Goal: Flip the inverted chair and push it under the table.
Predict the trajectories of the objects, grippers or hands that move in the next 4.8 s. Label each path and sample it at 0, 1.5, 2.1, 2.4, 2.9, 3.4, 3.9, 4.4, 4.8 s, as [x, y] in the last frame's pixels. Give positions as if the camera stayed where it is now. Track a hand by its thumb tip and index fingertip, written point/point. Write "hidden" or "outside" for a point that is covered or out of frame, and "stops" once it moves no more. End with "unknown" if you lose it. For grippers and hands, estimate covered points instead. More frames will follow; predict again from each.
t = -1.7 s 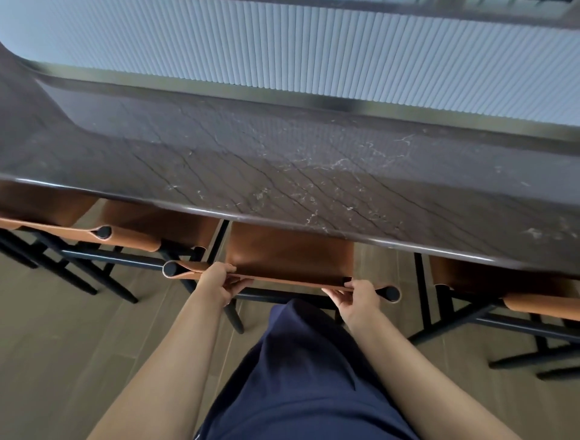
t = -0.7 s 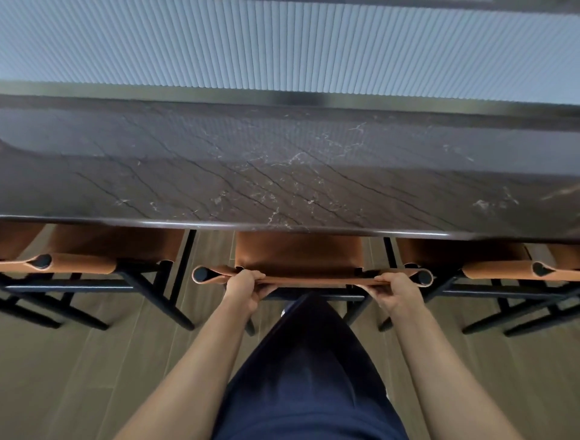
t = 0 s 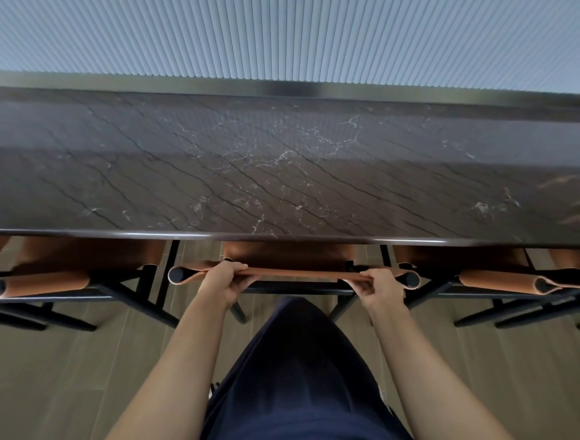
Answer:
tan leather chair with black frame: [292, 270] [287, 260] [303, 267] [313, 263] [309, 271] [303, 276] [305, 271] [312, 250] [312, 250]
left hand: [246, 270]/[246, 265] [241, 256]/[243, 261] [258, 279]/[258, 271] [273, 267]/[270, 261] [267, 279]/[263, 272] [258, 283]/[252, 275] [259, 275]/[255, 271] [243, 321]/[228, 306] [179, 429]/[172, 409]
right hand: [358, 278]/[367, 269] [373, 268]/[369, 273] [392, 286]/[400, 286] [407, 274]/[409, 272] [405, 278]/[407, 276] [396, 281]/[397, 275] [398, 275]/[393, 275] [393, 310]/[377, 304] [326, 356]/[310, 349]

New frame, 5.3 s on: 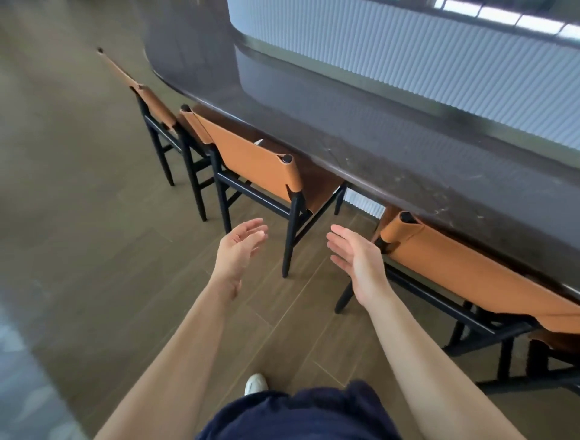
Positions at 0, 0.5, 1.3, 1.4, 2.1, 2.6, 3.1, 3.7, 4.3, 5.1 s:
tan leather chair with black frame: [254, 166] [254, 166] [254, 166] [254, 166] [254, 173] [266, 185] [281, 180] [285, 189] stops
left hand: [262, 235]/[266, 221] [177, 179]/[185, 176] [199, 124]/[204, 136] [203, 121]/[208, 132] [213, 131]/[216, 131] [223, 142]/[225, 137] [241, 132]/[242, 129] [243, 137]/[244, 135] [244, 127]/[245, 136] [198, 113]/[205, 111]
right hand: [338, 231]/[331, 226] [250, 182]/[245, 179] [257, 138]/[255, 151] [258, 139]/[257, 151] [258, 158]/[266, 158] [274, 169]/[285, 170] [293, 160]/[301, 160] [298, 167]/[304, 166] [297, 158]/[301, 167] [264, 140]/[267, 142]

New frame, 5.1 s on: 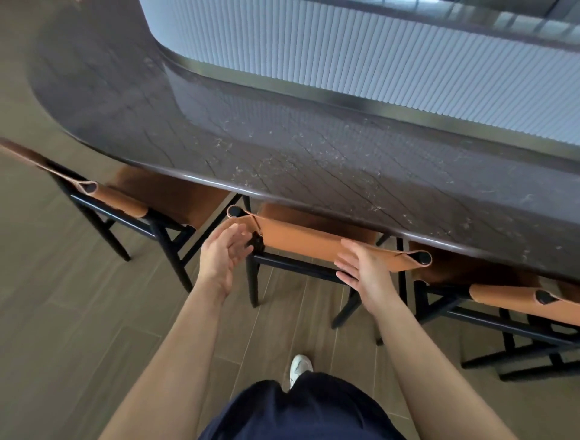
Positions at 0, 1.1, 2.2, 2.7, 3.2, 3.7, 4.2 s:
tan leather chair with black frame: [118, 198] [118, 198] [118, 198] [118, 198] [114, 193] [113, 193] [141, 203]
left hand: [235, 228]/[240, 220] outside outside outside/[7, 145] [10, 133]/[26, 147] [21, 153]/[25, 147] [64, 171]/[61, 162]
right hand: [347, 244]/[343, 241] [31, 258]/[34, 256] [17, 170]/[16, 178] [54, 160]/[57, 170] [78, 173]/[72, 179] [77, 181]/[86, 175] [130, 192]/[140, 187]

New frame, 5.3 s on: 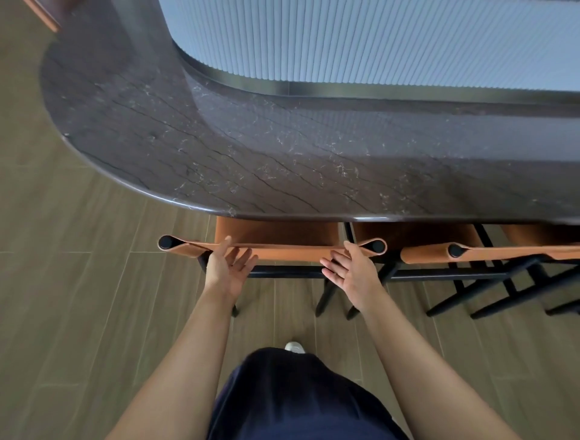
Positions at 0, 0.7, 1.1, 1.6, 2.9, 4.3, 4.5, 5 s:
tan leather chair with black frame: [440, 251] [440, 251] [440, 251] [491, 253] [537, 246] outside outside hidden
left hand: [235, 239]/[235, 241] [344, 259]/[347, 267] [464, 257]/[457, 270] [487, 241]/[477, 246] [513, 242]/[510, 238] outside/[206, 435] outside outside
right hand: [342, 245]/[336, 245] [471, 294]/[455, 294] [561, 267]/[545, 273] [563, 239]/[552, 242] outside/[577, 239] [379, 356]/[364, 344] [284, 345]/[267, 337] outside

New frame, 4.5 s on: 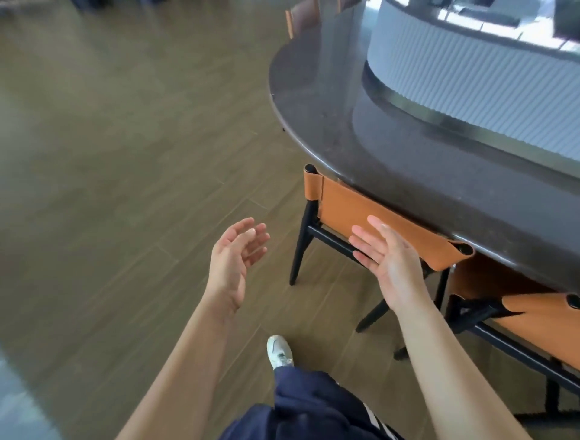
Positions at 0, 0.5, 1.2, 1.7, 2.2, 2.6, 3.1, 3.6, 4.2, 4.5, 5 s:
left hand: [252, 233]/[255, 222] [164, 139]/[166, 130] [93, 56]/[98, 51] [108, 16]/[112, 13] outside outside outside outside outside outside outside
right hand: [376, 222]/[367, 216] [245, 127]/[241, 127] [162, 60]/[162, 60] [167, 24]/[165, 24] outside outside outside outside outside outside outside

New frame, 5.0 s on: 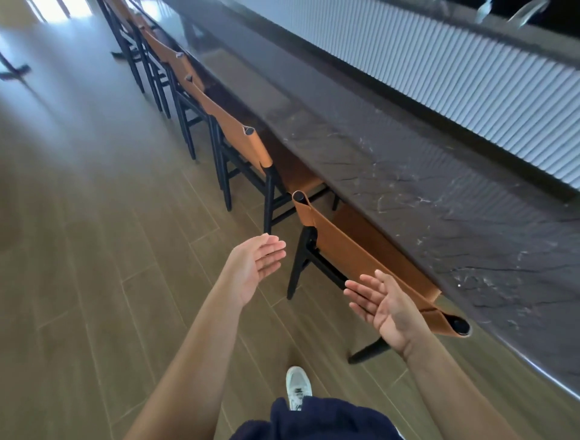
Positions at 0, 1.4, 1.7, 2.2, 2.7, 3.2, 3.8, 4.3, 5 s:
tan leather chair with black frame: [367, 263] [356, 261] [351, 253] [349, 232] [347, 228] [347, 229] [346, 234] stops
left hand: [266, 238]/[278, 239] [321, 220]/[323, 216] [312, 213]/[314, 205] [311, 189]/[314, 184] [317, 175]/[317, 180] [319, 183]/[318, 184] [295, 173]/[302, 176] [245, 190]/[252, 187] [126, 156]/[137, 152]
right hand: [373, 272]/[358, 277] [369, 264]/[379, 263] [358, 259]/[374, 261] [352, 232]/[360, 230] [368, 230]/[367, 231] [385, 252]/[385, 254] [368, 230]/[349, 227] [318, 225]/[303, 222] [200, 172]/[196, 170]

